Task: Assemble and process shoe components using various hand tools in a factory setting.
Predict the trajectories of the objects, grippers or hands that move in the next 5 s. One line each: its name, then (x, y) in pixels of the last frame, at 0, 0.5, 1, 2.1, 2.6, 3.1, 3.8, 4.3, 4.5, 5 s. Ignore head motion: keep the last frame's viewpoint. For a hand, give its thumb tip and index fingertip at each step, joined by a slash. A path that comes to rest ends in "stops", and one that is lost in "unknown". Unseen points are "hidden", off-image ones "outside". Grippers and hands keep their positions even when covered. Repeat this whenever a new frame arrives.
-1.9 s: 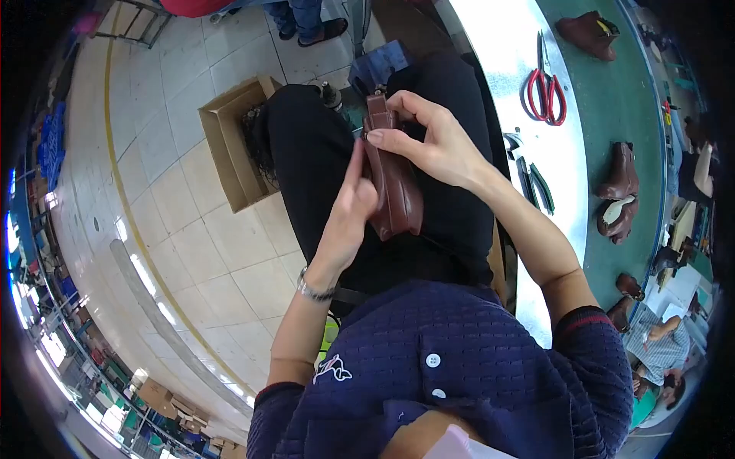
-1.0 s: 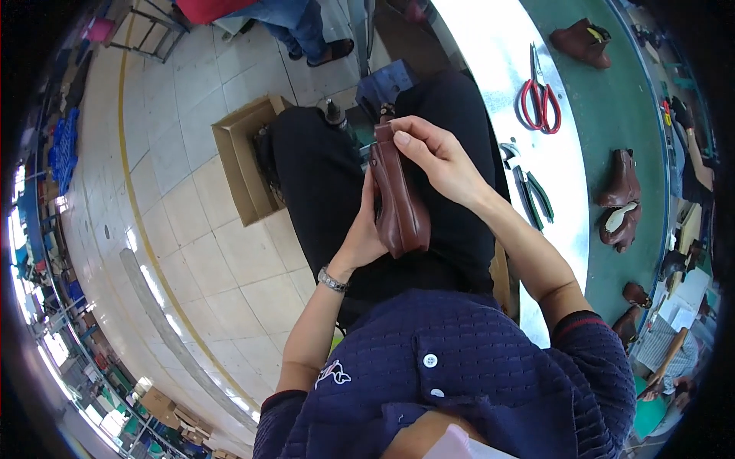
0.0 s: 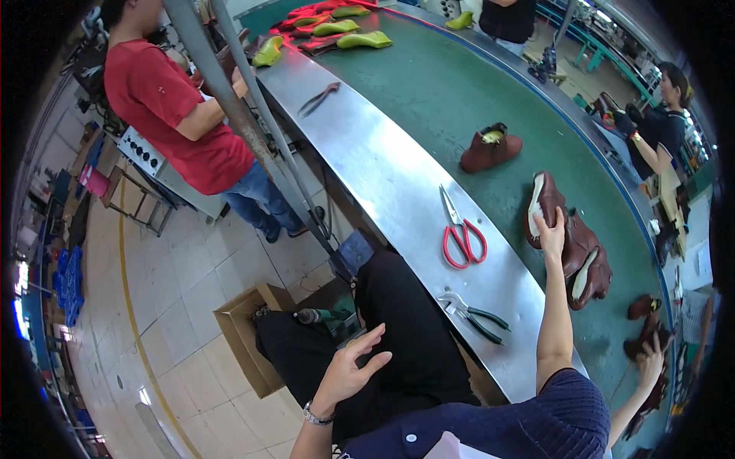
brown leather ankle boot: (490, 149) (481, 147) (489, 205) (392, 356) (400, 359) (358, 363) (353, 368) (349, 365) (349, 365) (339, 366)
green-handled lasting pliers: (471, 313) (471, 313) (471, 313) (471, 313) (471, 313) (471, 313) (458, 309) (443, 341) (414, 374) (388, 369)
left hand: (390, 359)/(383, 326) (387, 357)/(378, 326) (388, 361)/(367, 315) (381, 376)/(345, 333) (399, 364)/(367, 337) (343, 359)/(319, 322) (387, 399)/(354, 363) (374, 398)/(335, 362) (373, 397)/(338, 365) (366, 395)/(327, 369)
right hand: (534, 217)/(557, 204) (470, 147)/(479, 139) (529, 145)/(525, 154) (402, 369)/(397, 347) (408, 375)/(409, 358) (358, 393)/(369, 354) (436, 322)/(439, 291) (425, 337)/(422, 348) (382, 370)/(404, 391) (357, 383)/(404, 377)

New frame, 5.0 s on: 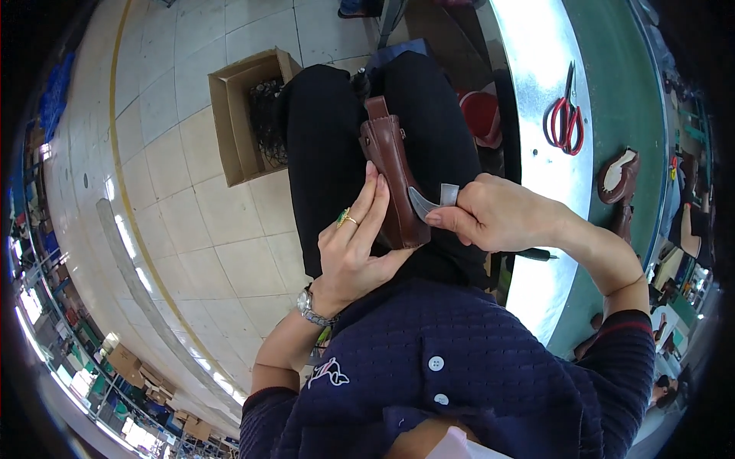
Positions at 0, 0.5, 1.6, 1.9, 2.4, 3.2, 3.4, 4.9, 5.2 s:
brown leather ankle boot: (392, 178) (386, 176) (383, 173) (384, 179) (376, 175) (393, 144) (360, 137) (382, 141) (385, 143)
green-handled lasting pliers: (450, 212) (433, 213) (404, 201) (435, 226) (416, 196) (519, 246) (542, 227) (413, 63) (411, 57)
left hand: (408, 233)/(385, 176) (405, 233)/(371, 170) (400, 232)/(355, 159) (410, 238)/(341, 162) (406, 228)/(352, 155) (409, 187)/(374, 112) (322, 152)/(314, 113) (362, 50)/(374, 34) (359, 51)/(376, 40)
right hand: (426, 217)/(477, 236) (416, 216)/(451, 240) (394, 209)/(462, 238) (412, 216)/(465, 252) (393, 196)/(458, 227) (502, 225)/(503, 242) (525, 221)/(520, 214) (421, 86)/(406, 62) (413, 92)/(406, 63)

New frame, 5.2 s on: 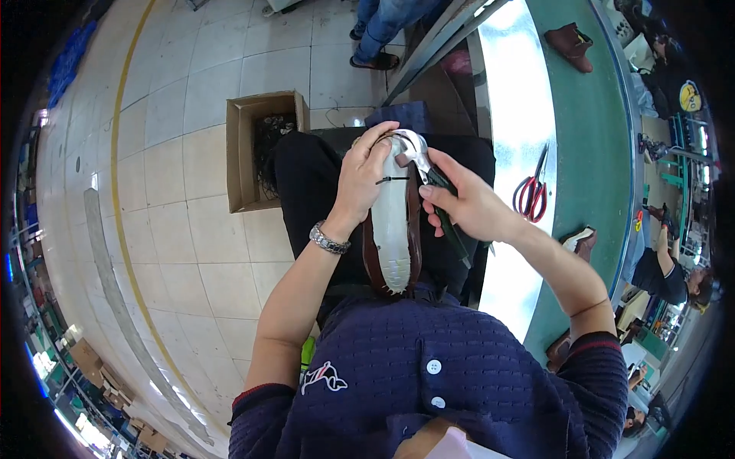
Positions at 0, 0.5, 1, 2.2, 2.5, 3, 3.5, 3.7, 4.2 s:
green-handled lasting pliers: (432, 184) (424, 185) (461, 124) (517, 135) (510, 159) stops
red-handled scissors: (533, 187) (533, 187) (533, 187) (533, 187) (534, 186) (506, 242) (427, 259) (446, 260) (535, 236)
left hand: (385, 143)/(397, 131) (382, 137)/(394, 125) (384, 138)/(391, 126) (360, 149)/(362, 127) (393, 135)/(387, 124) (359, 185)/(351, 159) (382, 179)/(375, 152) (388, 181)/(384, 156) (363, 189)/(363, 183)
right hand: (423, 190)/(418, 159) (424, 203)/(423, 161) (449, 158)/(463, 95) (502, 143)/(521, 129) (528, 195)/(540, 195) (518, 252)/(487, 236) (431, 255)/(423, 289) (428, 269)/(432, 281) (525, 239)/(531, 239)

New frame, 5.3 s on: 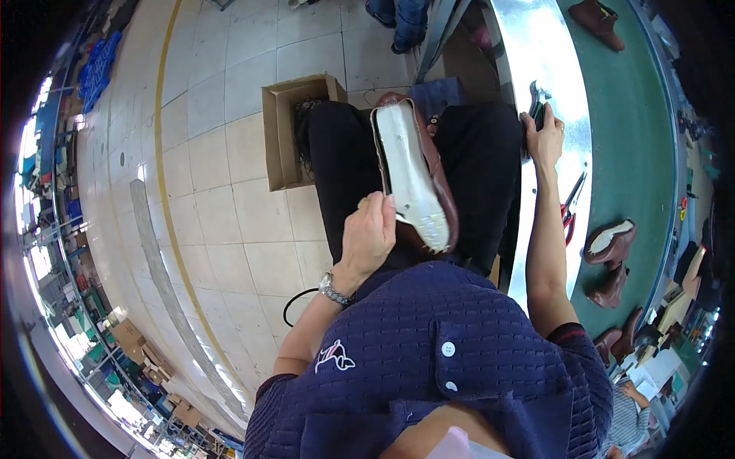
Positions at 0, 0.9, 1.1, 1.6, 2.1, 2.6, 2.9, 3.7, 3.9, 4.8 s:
brown leather ankle boot: (413, 174) (463, 104) (485, 102) (465, 119) (467, 115) (469, 118) (469, 116) (462, 113) (463, 110) (464, 107)
green-handled lasting pliers: (537, 109) (545, 148) (533, 133) (520, 138) (520, 101) (529, 109) (520, 101) (487, 108) (486, 91) (441, 91)
left hand: (391, 200)/(383, 210) (469, 62)/(448, 65) (481, 136)/(466, 90) (459, 145)/(466, 98) (463, 141)/(470, 101) (464, 140)/(469, 100) (468, 136)/(467, 100) (467, 134)/(474, 116) (436, 121)/(439, 89) (421, 139)/(399, 78)
right hand: (526, 114)/(547, 106) (521, 159)/(519, 121) (512, 137)/(502, 103) (504, 156)/(507, 121) (507, 129)/(505, 88) (515, 130)/(517, 73) (512, 125)/(511, 66) (495, 136)/(480, 79) (492, 127)/(485, 62) (451, 132)/(448, 61)

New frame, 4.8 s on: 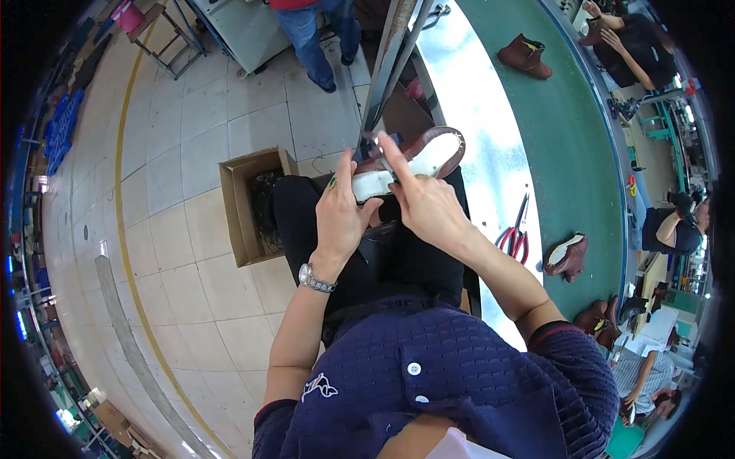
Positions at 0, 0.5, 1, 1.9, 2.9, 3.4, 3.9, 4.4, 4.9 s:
brown leather ankle boot: (408, 168) (398, 177) (352, 234) (365, 234) (361, 242) (357, 240) (363, 238) (365, 232) (362, 231)
green-handled lasting pliers: (388, 164) (408, 159) (420, 243) (383, 255) (353, 196) (353, 218) (352, 224) (340, 265) (340, 254)
left hand: (375, 204)/(349, 152) (375, 205)/(348, 144) (347, 248)/(325, 229) (342, 217)/(355, 201) (354, 219)/(349, 196) (361, 240)/(350, 200) (347, 247)/(348, 222) (366, 277)/(352, 232) (352, 259)/(338, 232)
right hand: (400, 193)/(390, 131) (416, 178)/(403, 124) (421, 260)/(408, 224) (407, 269)/(370, 240) (379, 211)/(336, 182) (387, 228)/(344, 203) (382, 237)/(340, 208) (372, 271)/(328, 246) (384, 260)/(339, 231)

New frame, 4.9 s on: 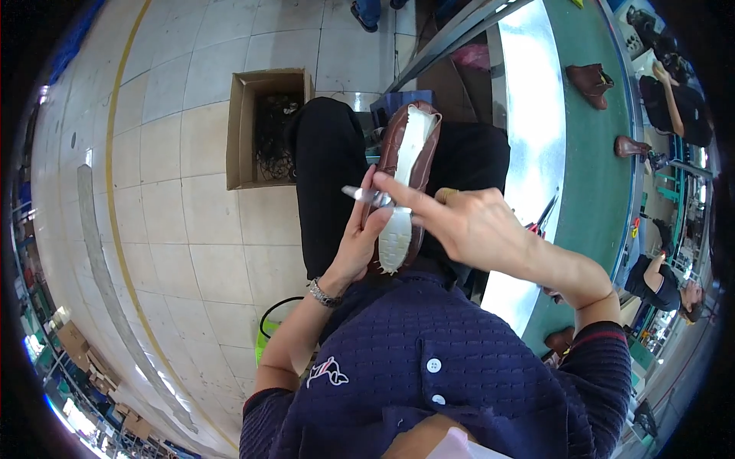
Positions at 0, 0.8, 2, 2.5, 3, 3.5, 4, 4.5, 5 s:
brown leather ankle boot: (403, 181) (405, 186) (405, 191) (418, 202) (419, 225) (422, 244) (414, 231) (418, 227) (418, 227)
green-handled lasting pliers: (382, 201) (405, 235) (491, 153) (464, 244) (455, 267) (451, 275) (441, 264) (454, 266) (456, 262)
left hand: (387, 209)/(371, 174) (405, 260)/(378, 191) (420, 189)/(405, 156) (410, 255)/(392, 159) (434, 200)/(422, 185) (435, 211)/(422, 204) (425, 193)/(415, 194) (420, 184)/(422, 192) (422, 181)/(420, 195)
right hand: (428, 221)/(392, 174) (430, 242)/(377, 231) (479, 179)/(494, 116) (457, 250)/(450, 245) (454, 255)/(446, 274) (442, 274)/(462, 301) (427, 274)/(443, 299) (440, 256)/(459, 291) (440, 255)/(465, 290)

